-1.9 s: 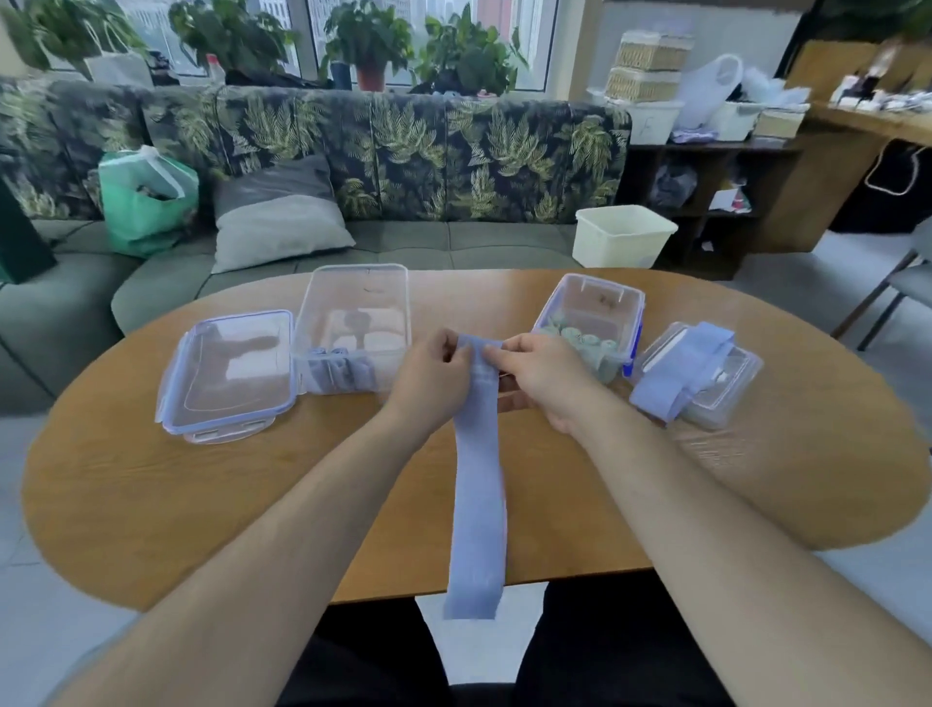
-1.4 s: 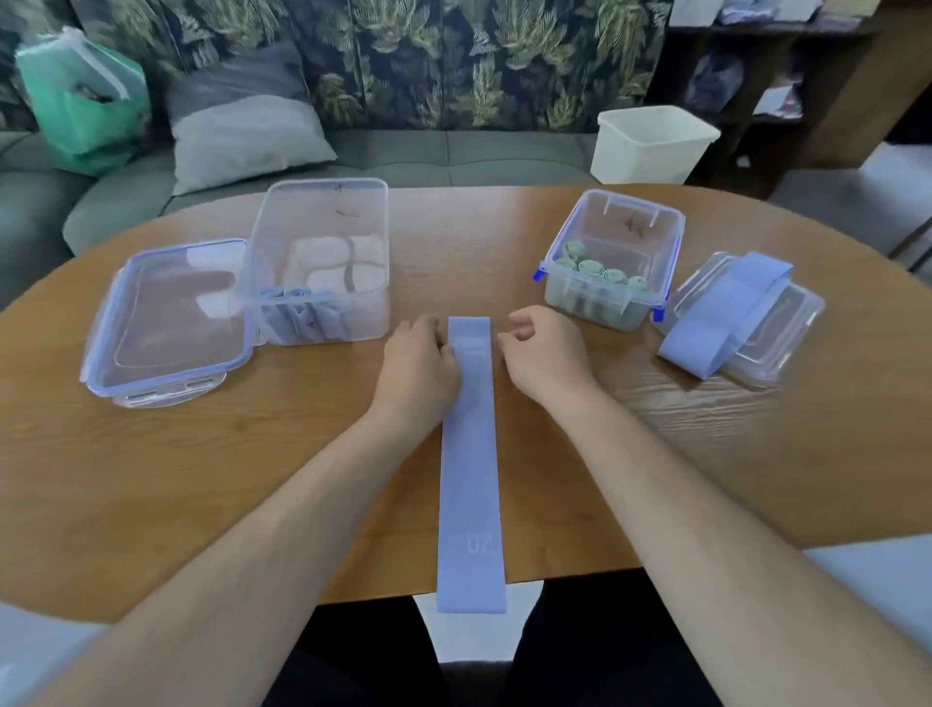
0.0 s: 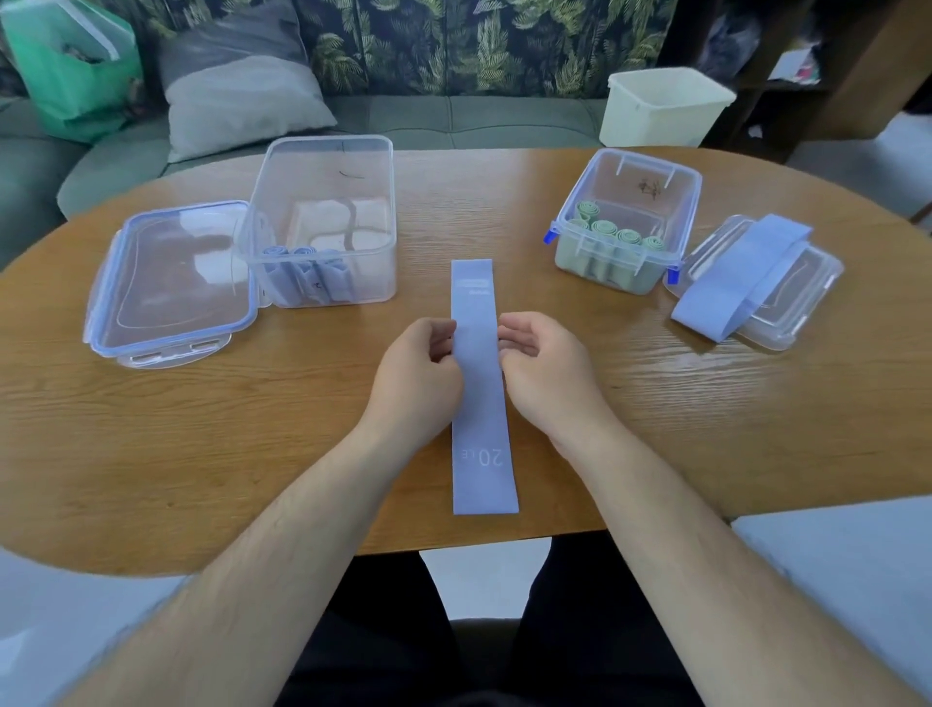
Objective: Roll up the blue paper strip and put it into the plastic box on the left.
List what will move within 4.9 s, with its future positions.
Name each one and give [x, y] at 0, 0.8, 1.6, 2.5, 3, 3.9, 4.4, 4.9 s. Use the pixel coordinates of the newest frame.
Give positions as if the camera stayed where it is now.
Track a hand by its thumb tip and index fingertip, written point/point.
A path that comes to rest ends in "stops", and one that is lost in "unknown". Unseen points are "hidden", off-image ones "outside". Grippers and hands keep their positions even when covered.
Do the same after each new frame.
left hand: [445, 360]/[453, 323] [448, 444]/[457, 398] [446, 488]/[457, 438] [461, 509]/[472, 494] [479, 512]/[474, 508] [472, 502]/[475, 501] [464, 481]/[468, 482] [469, 484]/[471, 483]
right hand: [510, 356]/[497, 323] [504, 465]/[496, 402] [515, 506]/[503, 446] [520, 517]/[506, 504] [505, 511]/[500, 514] [510, 502]/[502, 503] [513, 479]/[501, 479] [517, 481]/[511, 482]

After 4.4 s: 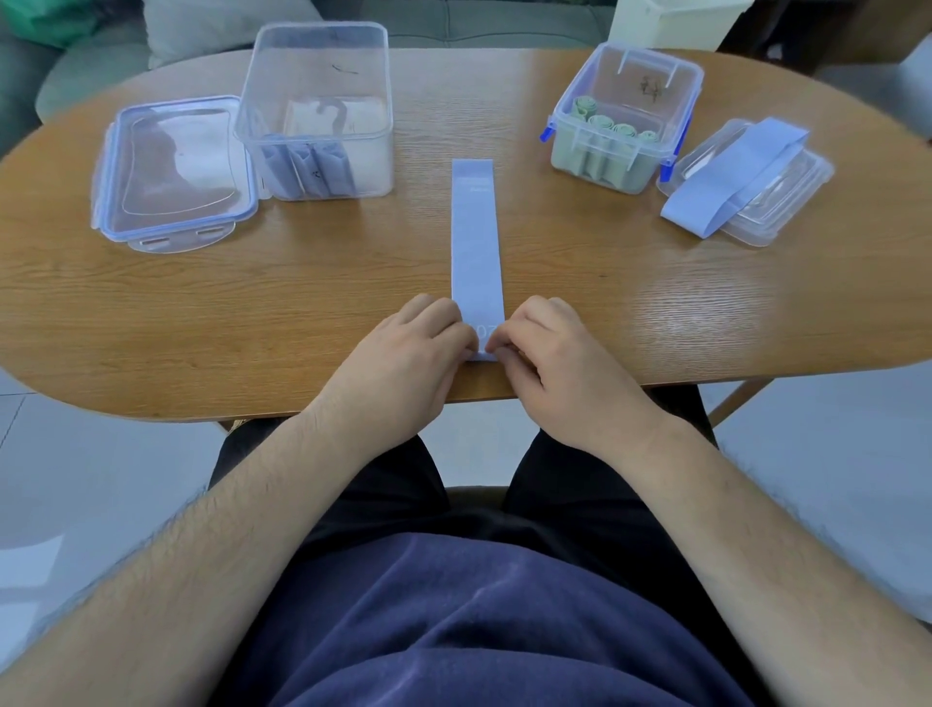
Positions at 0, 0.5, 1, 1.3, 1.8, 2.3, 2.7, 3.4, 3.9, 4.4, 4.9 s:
blue paper strip: [476, 259] [476, 258] [475, 249] [475, 245] [475, 240] [475, 234] [475, 227] [474, 220] [473, 214] [474, 208] [474, 200]
left hand: [459, 346]/[462, 350] [463, 348]/[465, 351] [461, 338]/[467, 335] [465, 325]/[461, 333] [465, 314]/[460, 318] [465, 301]/[459, 305] [466, 290]/[461, 289] [466, 281]/[463, 273] [464, 257]/[455, 257] [461, 247]/[460, 233] [460, 226]/[459, 229]
right hand: [503, 347]/[493, 348] [507, 349]/[501, 350] [513, 337]/[499, 334] [507, 328]/[497, 329] [505, 321]/[493, 318] [509, 307]/[497, 304] [508, 300]/[497, 293] [504, 278]/[492, 275] [498, 264]/[491, 254] [496, 253]/[491, 241] [496, 239]/[491, 226]

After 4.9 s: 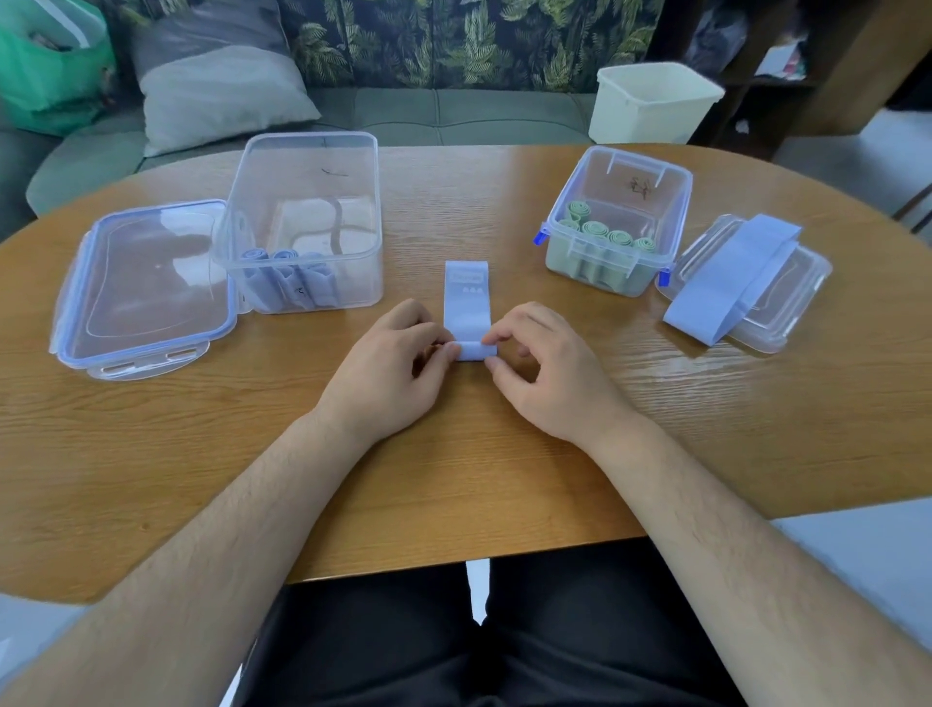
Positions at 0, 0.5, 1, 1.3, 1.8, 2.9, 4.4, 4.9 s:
blue paper strip: [467, 316] [466, 306] [467, 301] [469, 308] [471, 313] [470, 317] [397, 292] [332, 298]
left hand: [454, 344]/[452, 344] [458, 333]/[454, 324] [456, 322]/[451, 306] [460, 320]/[456, 304] [457, 319]/[451, 309] [468, 324]/[463, 293] [411, 306]/[412, 279] [344, 294]/[326, 332]
right hand: [493, 358]/[487, 344] [493, 324]/[487, 315] [488, 331]/[485, 304] [489, 331]/[491, 314] [489, 332]/[491, 307] [482, 318]/[488, 309] [394, 280]/[387, 263] [353, 281]/[344, 307]

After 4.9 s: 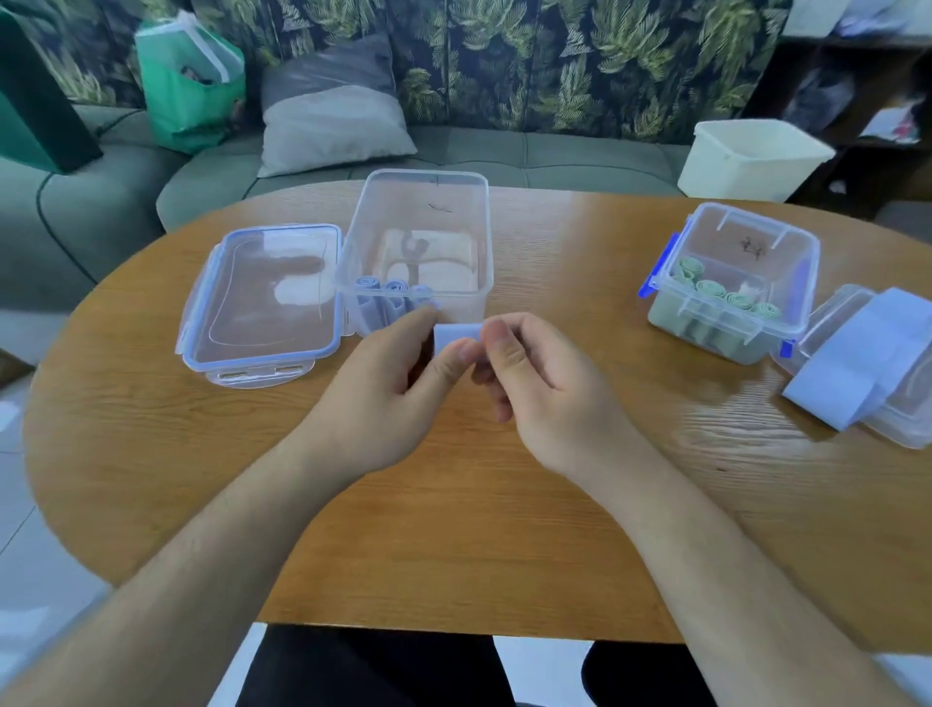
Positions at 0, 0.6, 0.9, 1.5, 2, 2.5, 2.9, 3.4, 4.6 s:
blue paper strip: [457, 338] [477, 339] [475, 332] [458, 246] [450, 299] [450, 302] [451, 305] [448, 312] [448, 312]
blue paper strip: [862, 357] [862, 357] [862, 357] [862, 357] [862, 357] [862, 357] [862, 357] [862, 357] outside
left hand: [476, 337]/[445, 371] [483, 338]/[483, 359] [473, 341]/[483, 340] [425, 325]/[398, 270] [429, 321]/[417, 285] [420, 316]/[416, 286] [426, 321]/[416, 286] [426, 304]/[429, 278] [860, 424]/[857, 424]
right hand: [488, 325]/[468, 348] [495, 325]/[478, 344] [480, 325]/[475, 306] [471, 234]/[459, 224] [436, 283]/[435, 275] [443, 289]/[439, 285] [444, 278]/[436, 287] [457, 253]/[481, 280] [893, 433]/[893, 429]

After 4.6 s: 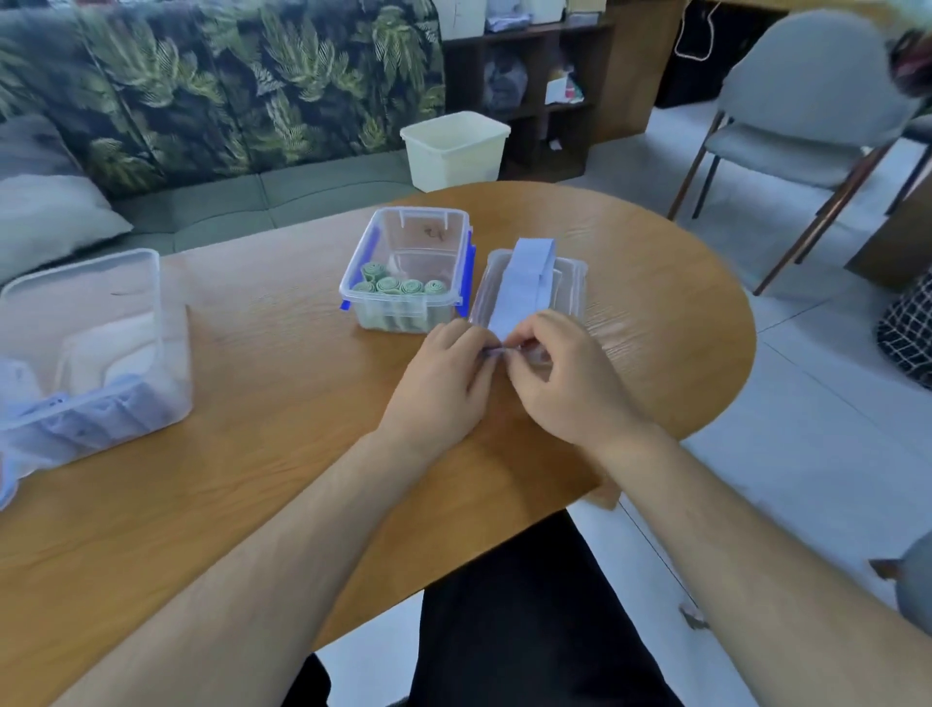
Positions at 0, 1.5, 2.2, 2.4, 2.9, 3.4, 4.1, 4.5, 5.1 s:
blue paper strip: [523, 296] [166, 467] hidden hidden [213, 513] [232, 499] [218, 477] [221, 465] [208, 447]
left hand: [492, 354]/[493, 354] [220, 275]/[227, 292] outside outside [241, 363]/[244, 373] [256, 388]/[251, 362] [252, 392]/[248, 361] [256, 402]/[249, 369] [245, 401]/[243, 365]
right hand: [511, 351]/[508, 349] [252, 273]/[256, 273] outside/[11, 82] [18, 122]/[75, 157] [273, 353]/[288, 356] [317, 365]/[309, 330] [315, 379]/[291, 349] stops

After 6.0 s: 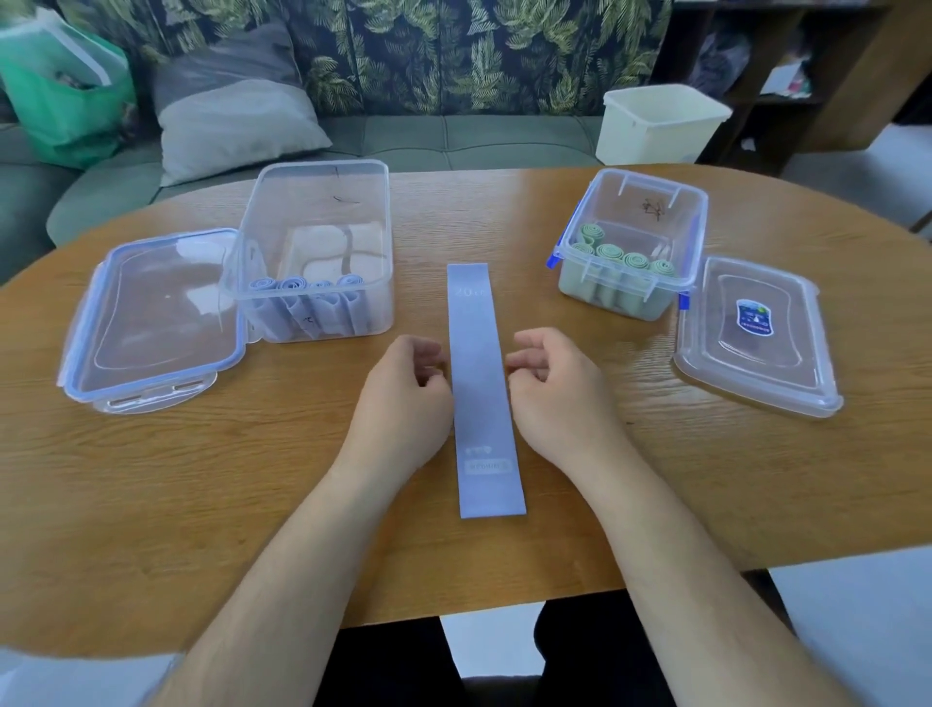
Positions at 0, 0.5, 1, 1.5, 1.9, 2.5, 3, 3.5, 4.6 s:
blue paper strip: [481, 383] [472, 379] [475, 370] [471, 368] [470, 373] [471, 379] [469, 379] [470, 371] [469, 366]
left hand: [433, 371]/[445, 342] [427, 418]/[452, 376] [424, 424]/[455, 382] [418, 439]/[445, 398] [431, 471]/[452, 440] [434, 479]/[447, 461] [461, 490]/[452, 494] [456, 466]/[461, 467] [449, 460]/[455, 457]
right hand: [522, 369]/[509, 330] [517, 398]/[498, 357] [525, 402]/[502, 375] [521, 405]/[501, 377] [527, 423]/[500, 402] [518, 469]/[497, 452] [489, 493]/[488, 496] [495, 464]/[486, 464] [502, 456]/[486, 456]

